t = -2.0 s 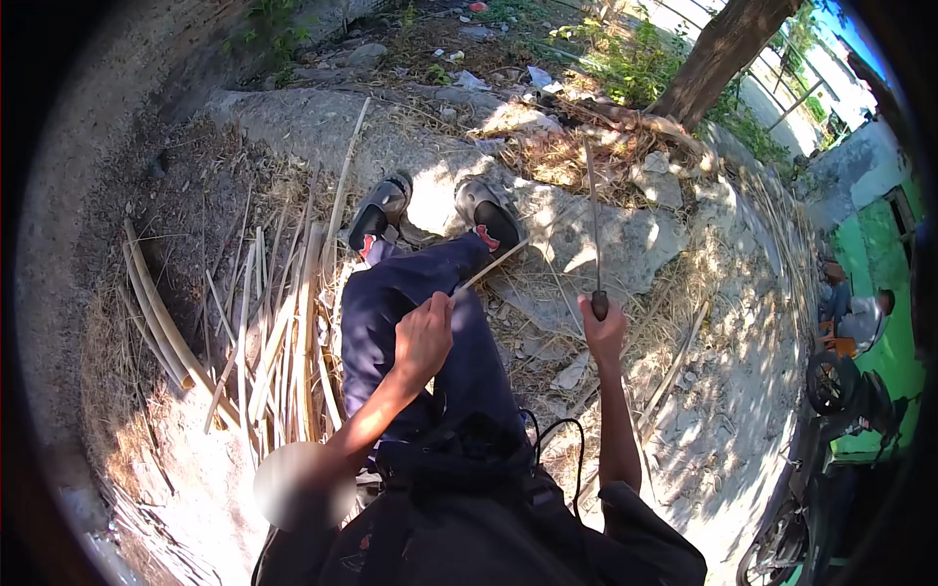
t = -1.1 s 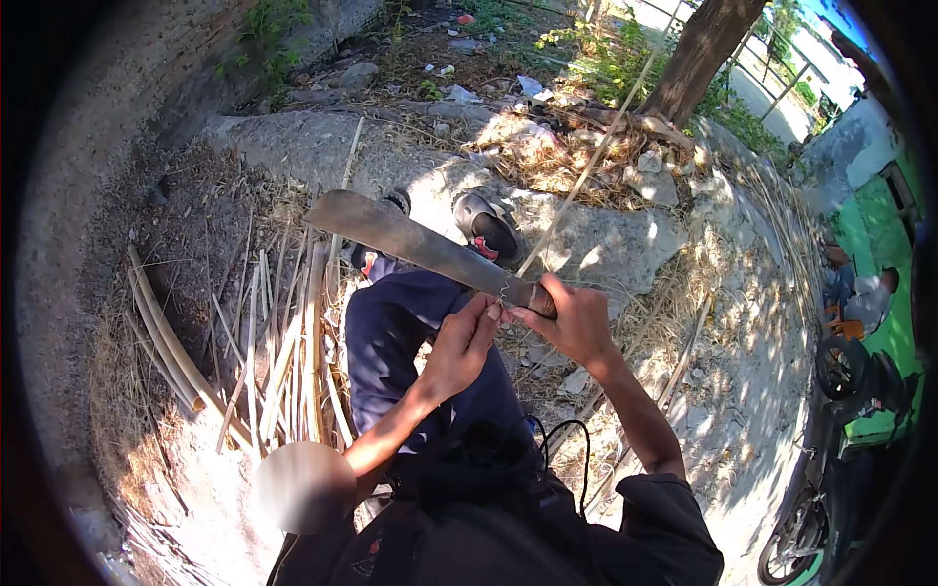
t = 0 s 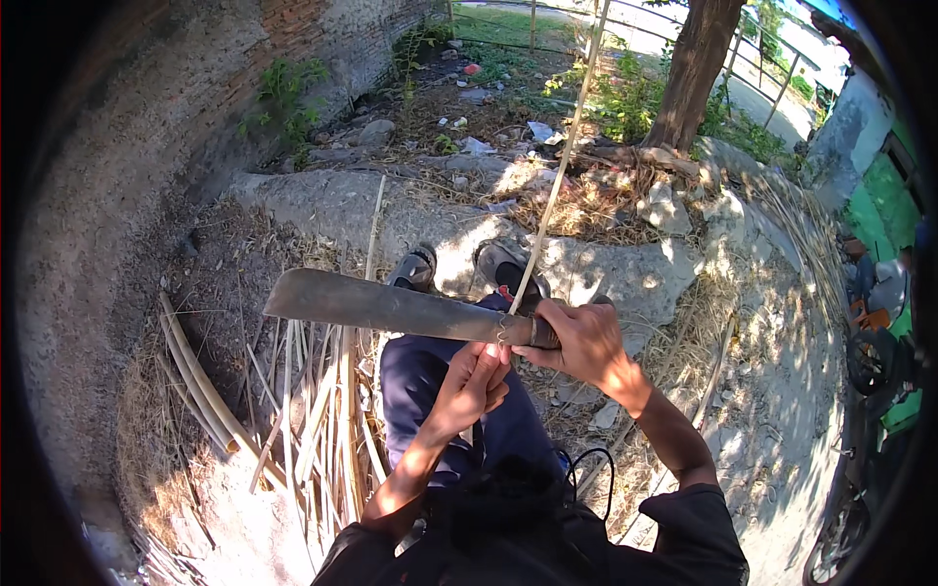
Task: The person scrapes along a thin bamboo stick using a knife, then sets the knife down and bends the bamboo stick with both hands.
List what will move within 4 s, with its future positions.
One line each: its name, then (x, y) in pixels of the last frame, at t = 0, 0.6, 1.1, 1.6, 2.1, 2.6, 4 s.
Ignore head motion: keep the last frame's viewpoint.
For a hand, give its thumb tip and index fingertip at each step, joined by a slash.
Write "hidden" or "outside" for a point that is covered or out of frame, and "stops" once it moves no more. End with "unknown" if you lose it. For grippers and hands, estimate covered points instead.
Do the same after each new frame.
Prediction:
machete with wooden handle: (410, 311) (411, 315) (410, 311) (421, 301) (428, 276) (424, 286) (432, 279)
thin bamboo stick: (561, 173) (562, 165) (555, 167) (542, 181) (535, 192) (540, 199) (549, 208)
left hand: (493, 344)/(505, 362) (494, 347)/(504, 368) (493, 345)/(504, 369) (493, 339)/(503, 362) (484, 340)/(493, 363) (486, 346)/(495, 369) (492, 376)/(498, 395)
right hand: (516, 355)/(546, 315) (517, 356)/(546, 315) (514, 359)/(546, 317) (515, 346)/(539, 309) (520, 326)/(547, 294) (515, 344)/(546, 316) (527, 343)/(555, 309)

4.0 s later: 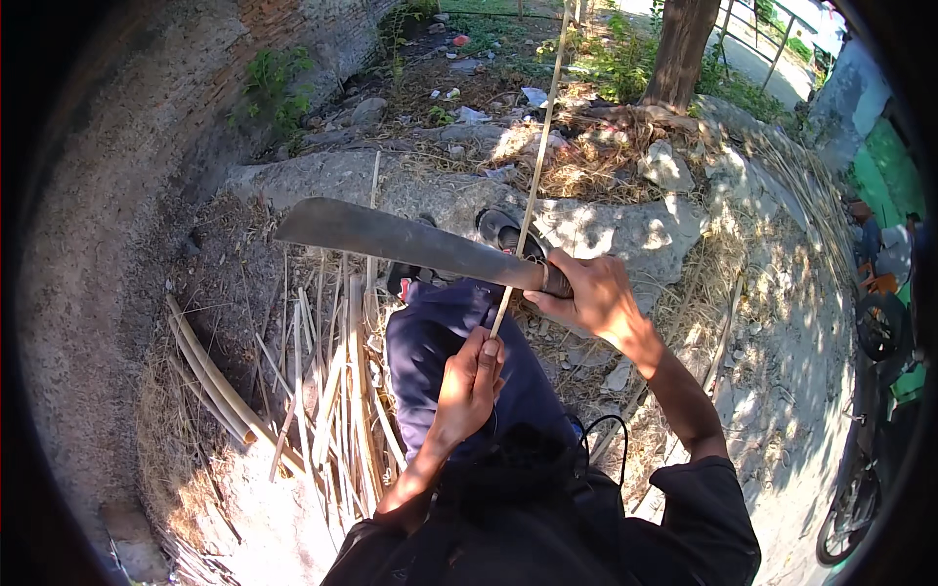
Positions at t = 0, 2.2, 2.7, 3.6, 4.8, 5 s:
machete with wooden handle: (425, 246) (410, 310) (407, 308) (483, 152) (475, 291) (483, 288)
thin bamboo stick: (539, 164) (542, 169) (572, 178) (542, 218) (586, 254) (601, 275)
left hand: (493, 340)/(502, 360) (492, 339)/(498, 342) (496, 340)/(498, 329) (498, 331)/(514, 340) (522, 355)/(512, 359) (523, 354)/(511, 362)
right hand: (528, 304)/(554, 268) (512, 345)/(542, 306) (509, 347)/(542, 309) (507, 286)/(531, 278) (545, 368)/(555, 355) (551, 375)/(563, 364)

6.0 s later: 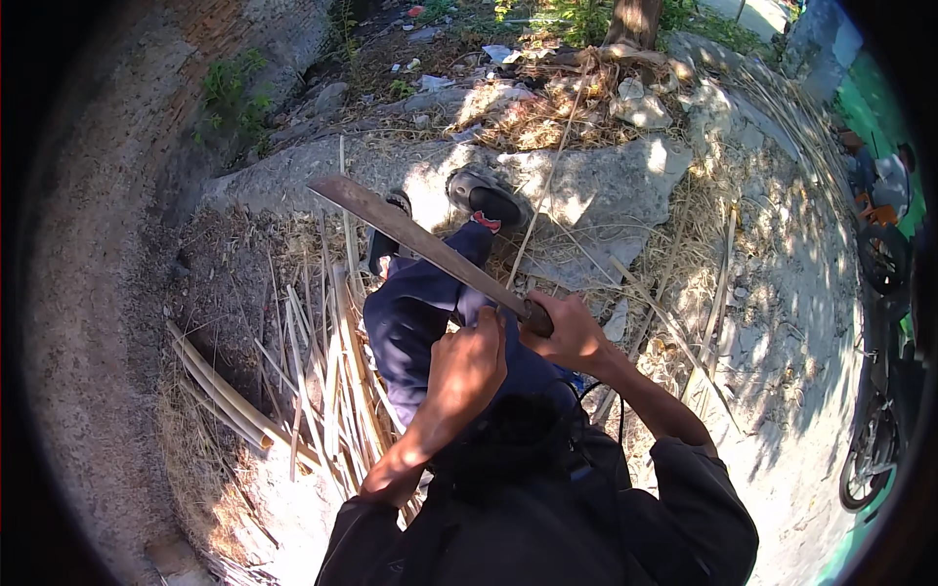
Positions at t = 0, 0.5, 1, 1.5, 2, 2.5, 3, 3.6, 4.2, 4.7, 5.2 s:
machete with wooden handle: (432, 249) (448, 231) (433, 236) (572, 178) (596, 148) (498, 178) (460, 223) (459, 224) (503, 191) (482, 232) (540, 184)
thin bamboo stick: (541, 205) (553, 190) (550, 194) (552, 262) (595, 208) (582, 151) (579, 172) (575, 175) (558, 191) (541, 231) (548, 231)
left hand: (499, 323)/(491, 326) (500, 322)/(489, 328) (497, 328)/(485, 337) (481, 346)/(471, 353) (505, 317)/(480, 289) (511, 304)/(509, 303) (498, 319)/(493, 319) (488, 324)/(478, 327) (471, 337)/(464, 337) (453, 361)/(451, 353) (446, 365)/(440, 368)
right hand: (521, 335)/(528, 314) (524, 322)/(531, 300) (519, 313)/(530, 291) (552, 258)/(565, 273) (539, 254)/(566, 259) (552, 283)/(561, 270) (543, 297)/(553, 270) (545, 289)/(554, 267) (558, 269)/(566, 254) (556, 282)/(561, 266) (580, 257)/(588, 248)

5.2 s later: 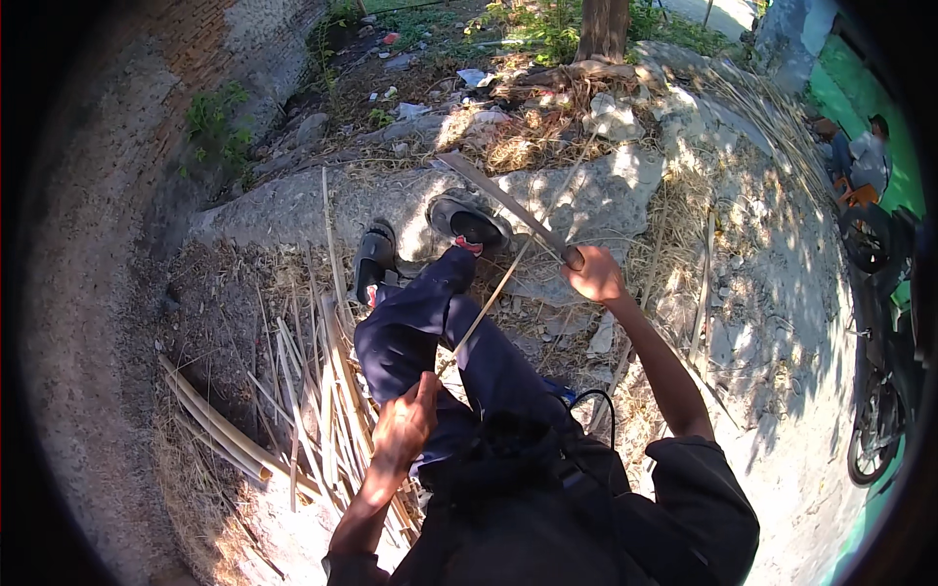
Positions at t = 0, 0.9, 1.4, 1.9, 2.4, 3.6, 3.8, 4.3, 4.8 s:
machete with wooden handle: (513, 207) (519, 280) (564, 256) (566, 211) (576, 179) (440, 280) (462, 239) (456, 253) (449, 274)
thin bamboo stick: (523, 251) (520, 314) (537, 312) (531, 280) (555, 247) (574, 209) (565, 216) (568, 222) (565, 231)
left hand: (436, 387)/(430, 389) (426, 398)/(414, 399) (441, 406)/(430, 410) (449, 387)/(428, 354) (454, 365)/(455, 368) (482, 350)/(485, 361) (473, 358)/(478, 368) (468, 364)/(474, 375) (469, 370)/(471, 380)
right hand: (557, 273)/(564, 263) (544, 335)/(559, 335) (543, 304)/(557, 313) (534, 278)/(551, 272) (541, 270)/(559, 264) (532, 331)/(556, 304) (538, 315)/(560, 284) (543, 312)/(563, 290) (537, 322)/(554, 294)

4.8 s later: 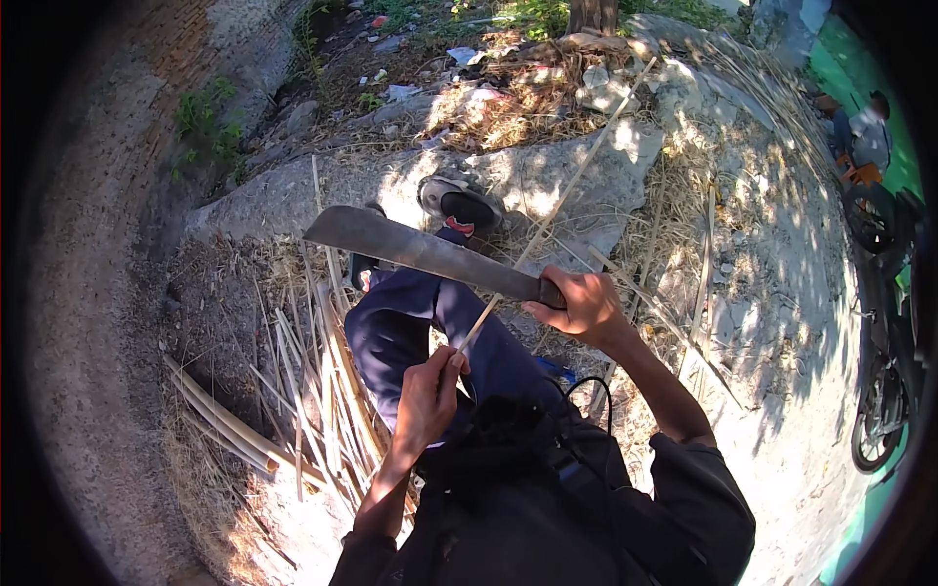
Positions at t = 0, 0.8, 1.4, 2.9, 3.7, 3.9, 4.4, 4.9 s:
machete with wooden handle: (437, 256) (460, 230) (446, 272) (435, 255) (451, 251) (502, 195) (526, 194) (617, 201)
thin bamboo stick: (557, 208) (531, 230) (550, 228) (541, 214) (535, 236) (529, 245) (529, 255) (501, 256)
left hand: (458, 356)/(461, 366) (446, 364)/(449, 374) (466, 354)/(474, 368) (462, 355)/(458, 361) (455, 362)/(451, 371) (449, 370)/(445, 375) (441, 383)/(436, 390) (411, 396)/(411, 405)
right hand: (529, 305)/(547, 275) (539, 289)/(559, 268) (527, 320)/(543, 293) (531, 313)/(536, 289) (540, 296)/(545, 275) (557, 271)/(563, 258) (571, 265)/(577, 244) (608, 257)/(614, 264)

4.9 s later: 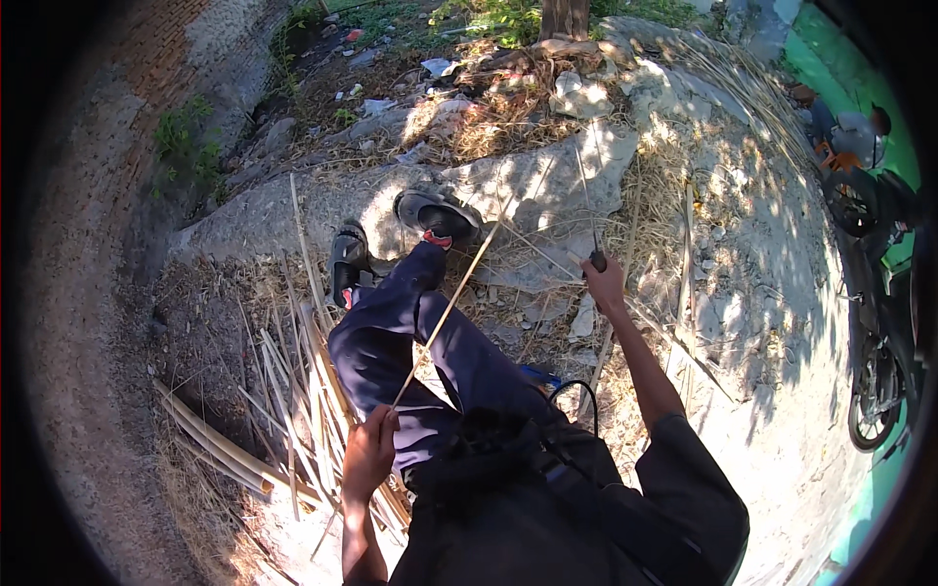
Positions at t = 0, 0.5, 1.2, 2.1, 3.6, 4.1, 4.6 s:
machete with wooden handle: (588, 205) (570, 169) (585, 153) (565, 162) (469, 184) (580, 172) (553, 284)
thin bamboo stick: (472, 270) (507, 255) (536, 251) (493, 188) (529, 224) (487, 288) (538, 280)
left hand: (393, 413)/(394, 422) (429, 381)/(434, 407) (442, 388)/(451, 388) (430, 361)/(437, 378) (438, 385)/(437, 406) (402, 415)/(405, 429) (523, 462)/(468, 362)
right hand: (582, 261)/(589, 267) (544, 261)/(563, 271) (536, 264)/(563, 266) (570, 260)/(584, 258) (536, 284)/(538, 265) (581, 234)/(591, 241) (557, 326)/(569, 329)

